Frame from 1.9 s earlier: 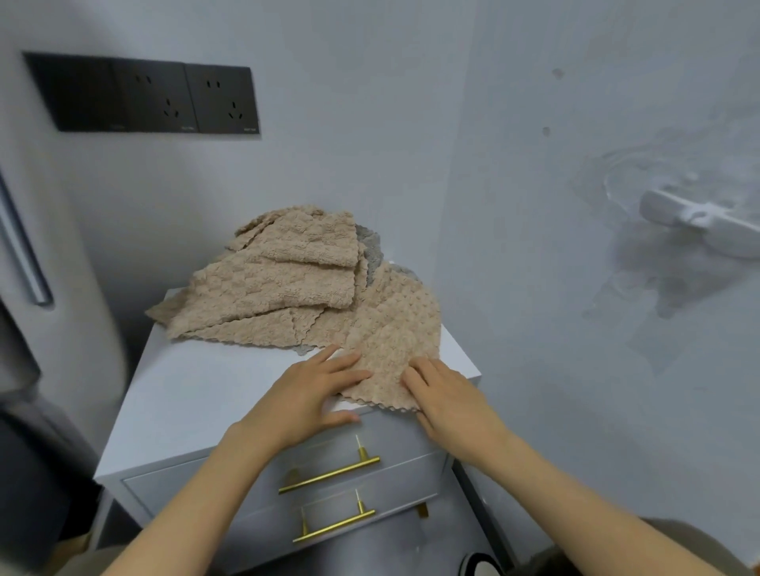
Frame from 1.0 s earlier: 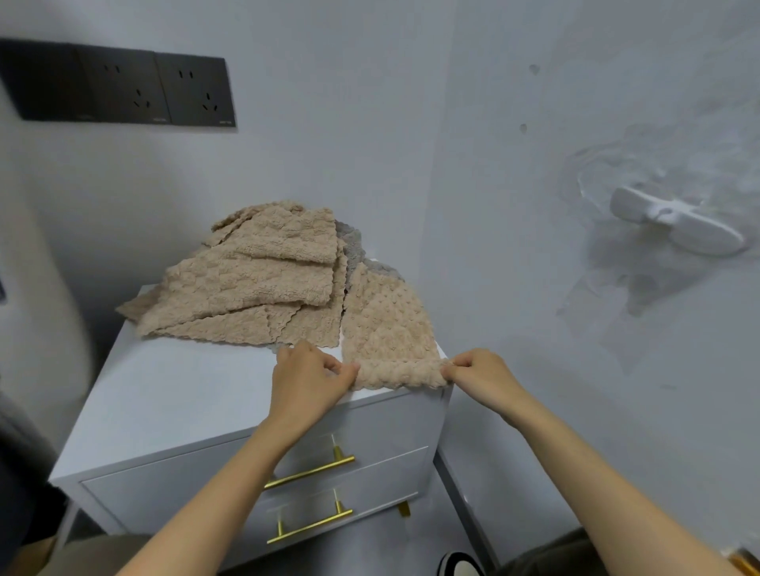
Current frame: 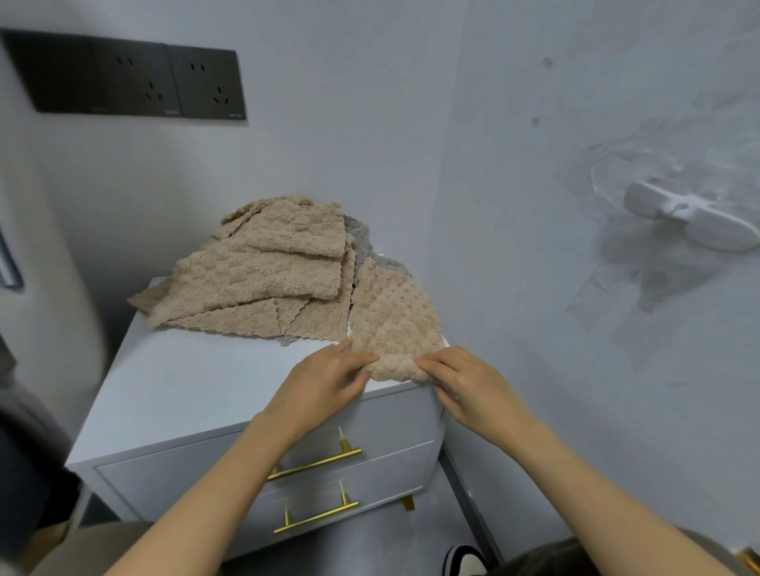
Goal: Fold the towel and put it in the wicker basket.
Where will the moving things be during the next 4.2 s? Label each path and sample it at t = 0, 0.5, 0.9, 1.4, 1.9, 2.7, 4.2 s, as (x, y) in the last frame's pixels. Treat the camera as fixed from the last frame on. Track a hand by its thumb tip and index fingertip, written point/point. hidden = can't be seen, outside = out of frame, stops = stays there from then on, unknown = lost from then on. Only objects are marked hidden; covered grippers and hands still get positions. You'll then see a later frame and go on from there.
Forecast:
beige textured towel: (395, 324) (398, 330) (396, 329) (395, 324) (396, 326) (397, 337) (400, 352)
left hand: (368, 369)/(381, 350) (363, 350)/(361, 366) (360, 344)/(353, 345) (374, 371)/(390, 354) (356, 361)/(372, 344) (354, 346)/(356, 340) (358, 343)/(343, 365)
right hand: (435, 388)/(417, 363) (446, 353)/(443, 362) (437, 342)/(453, 342) (428, 379)/(409, 355) (443, 359)/(424, 347) (446, 342)/(447, 331) (439, 345)/(441, 355)

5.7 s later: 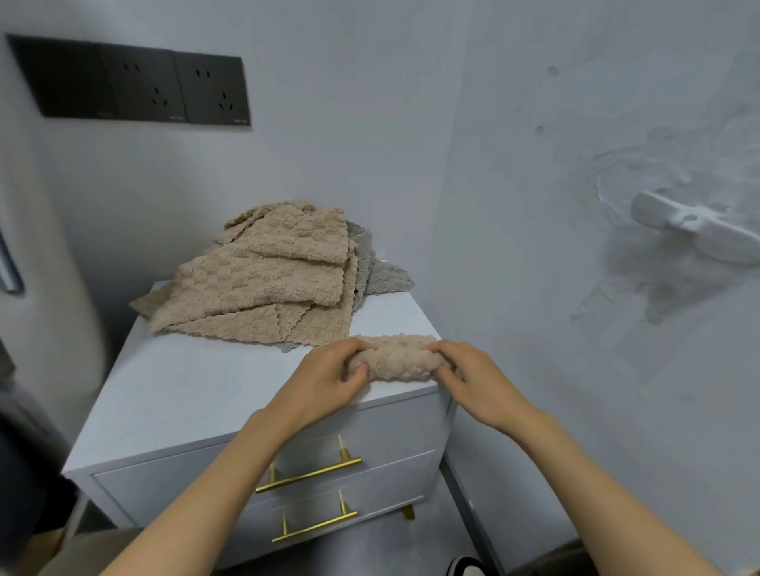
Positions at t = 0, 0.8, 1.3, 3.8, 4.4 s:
beige textured towel: (398, 359) (394, 359) (402, 354) outside outside
left hand: (367, 363)/(378, 348) (376, 348)/(360, 351) (383, 334)/(375, 347) outside outside
right hand: (439, 362)/(421, 350) (432, 347)/(436, 360) (438, 339)/(443, 345) outside outside

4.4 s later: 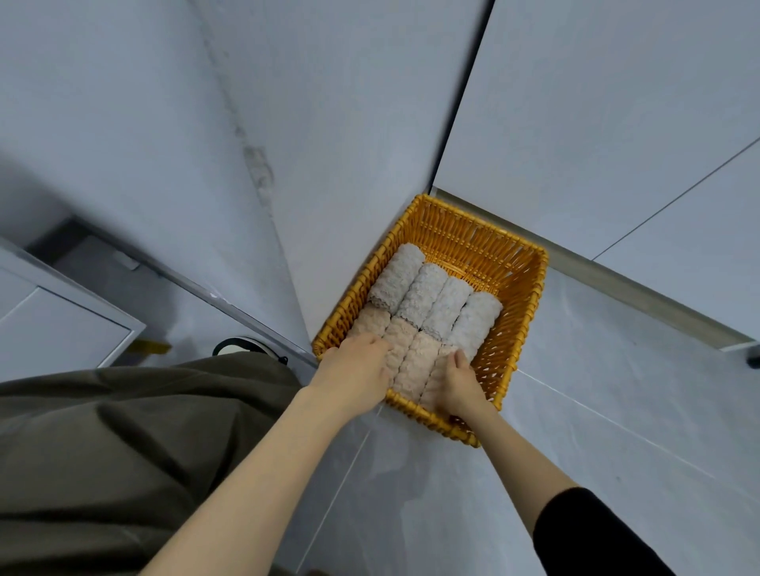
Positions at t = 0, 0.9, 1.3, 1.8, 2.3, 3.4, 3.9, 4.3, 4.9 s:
beige textured towel: (438, 378) (448, 395) (448, 395) hidden hidden hidden hidden hidden hidden
left hand: (384, 363)/(387, 347) (366, 306)/(373, 272) (36, 231)/(44, 149) unknown
right hand: (450, 395)/(453, 355) (432, 313)/(424, 289) (190, 277)/(118, 206) unknown

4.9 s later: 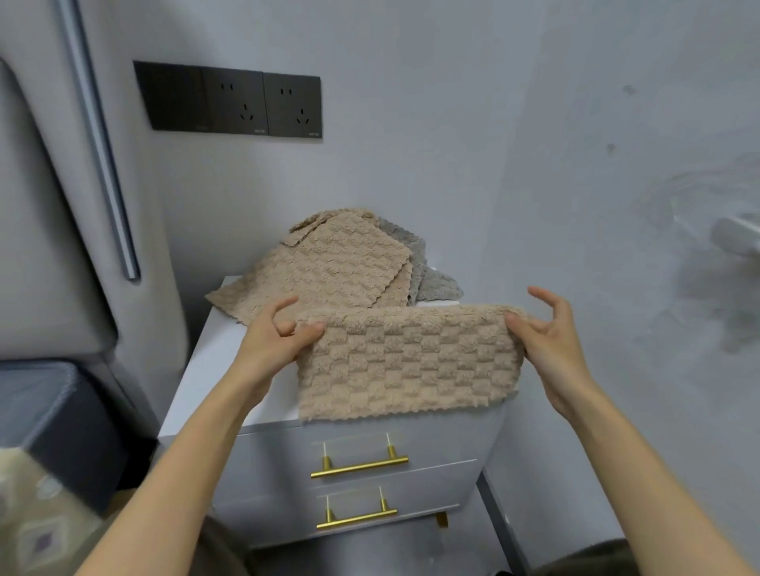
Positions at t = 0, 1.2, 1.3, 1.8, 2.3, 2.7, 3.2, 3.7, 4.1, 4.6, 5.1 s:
beige textured towel: (408, 360) (387, 360) (389, 359) (387, 353) (388, 354) (386, 358) (394, 361) (433, 360) (422, 358) (431, 349) (445, 349)
left hand: (325, 327)/(306, 300) (304, 319)/(290, 320) (305, 331)/(282, 350) (301, 346)/(283, 349) (304, 359)/(287, 350) (309, 340)/(289, 363) (327, 342)/(304, 345) (408, 379)/(401, 358) (351, 360)/(373, 354) (370, 376)/(393, 363) (411, 408)/(403, 378)
right hand: (509, 313)/(522, 293) (463, 322)/(473, 312) (465, 330)/(477, 332) (470, 348)/(484, 364) (479, 364)/(492, 377) (471, 354)/(496, 372) (475, 335)/(477, 326) (486, 306)/(481, 283) (447, 360)/(438, 348) (432, 444)/(422, 402) (464, 389)/(455, 392)

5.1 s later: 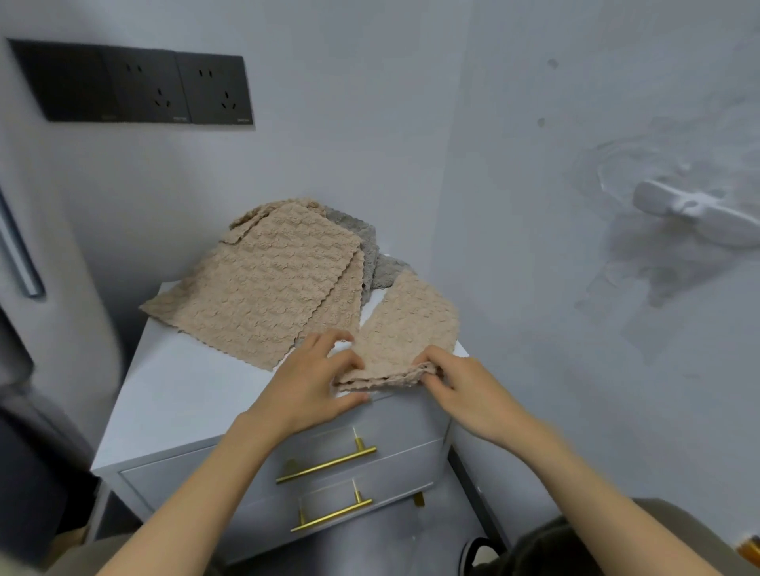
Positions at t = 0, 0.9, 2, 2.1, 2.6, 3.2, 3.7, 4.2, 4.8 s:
beige textured towel: (404, 334) (420, 339) (422, 337) (424, 336) (423, 337) (422, 333) (408, 341) (408, 340) (406, 334)
left hand: (370, 397)/(362, 369) (384, 358)/(367, 359) (392, 379)/(395, 365) (396, 366)/(386, 369) (391, 350)/(369, 346) (398, 372)/(405, 348) (383, 366)/(388, 352) (373, 346)/(362, 363) (389, 358)/(399, 347)
right hand: (422, 372)/(413, 376) (467, 379)/(468, 375) (462, 371)/(461, 367) (462, 365)/(461, 365) (462, 352)/(477, 351) (464, 392)/(448, 365) (460, 364)/(443, 353) (451, 346)/(456, 347) (439, 364)/(417, 346)

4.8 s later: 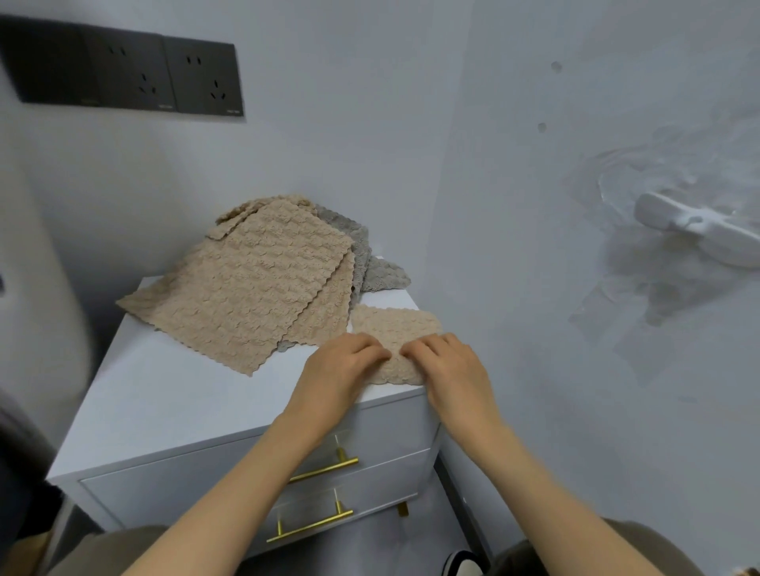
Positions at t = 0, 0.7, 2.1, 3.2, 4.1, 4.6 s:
beige textured towel: (395, 342) (397, 345) (391, 356) (389, 358) (386, 357) (430, 379)
left hand: (376, 366)/(387, 355) (359, 366)/(370, 348) (370, 378)/(385, 359) (359, 334)/(343, 360) (371, 345)/(366, 338) (410, 345)/(403, 331)
right hand: (428, 374)/(406, 354) (446, 377)/(421, 348) (420, 374)/(398, 360) (422, 347)/(410, 357) (413, 345)/(421, 369) (441, 360)/(454, 373)

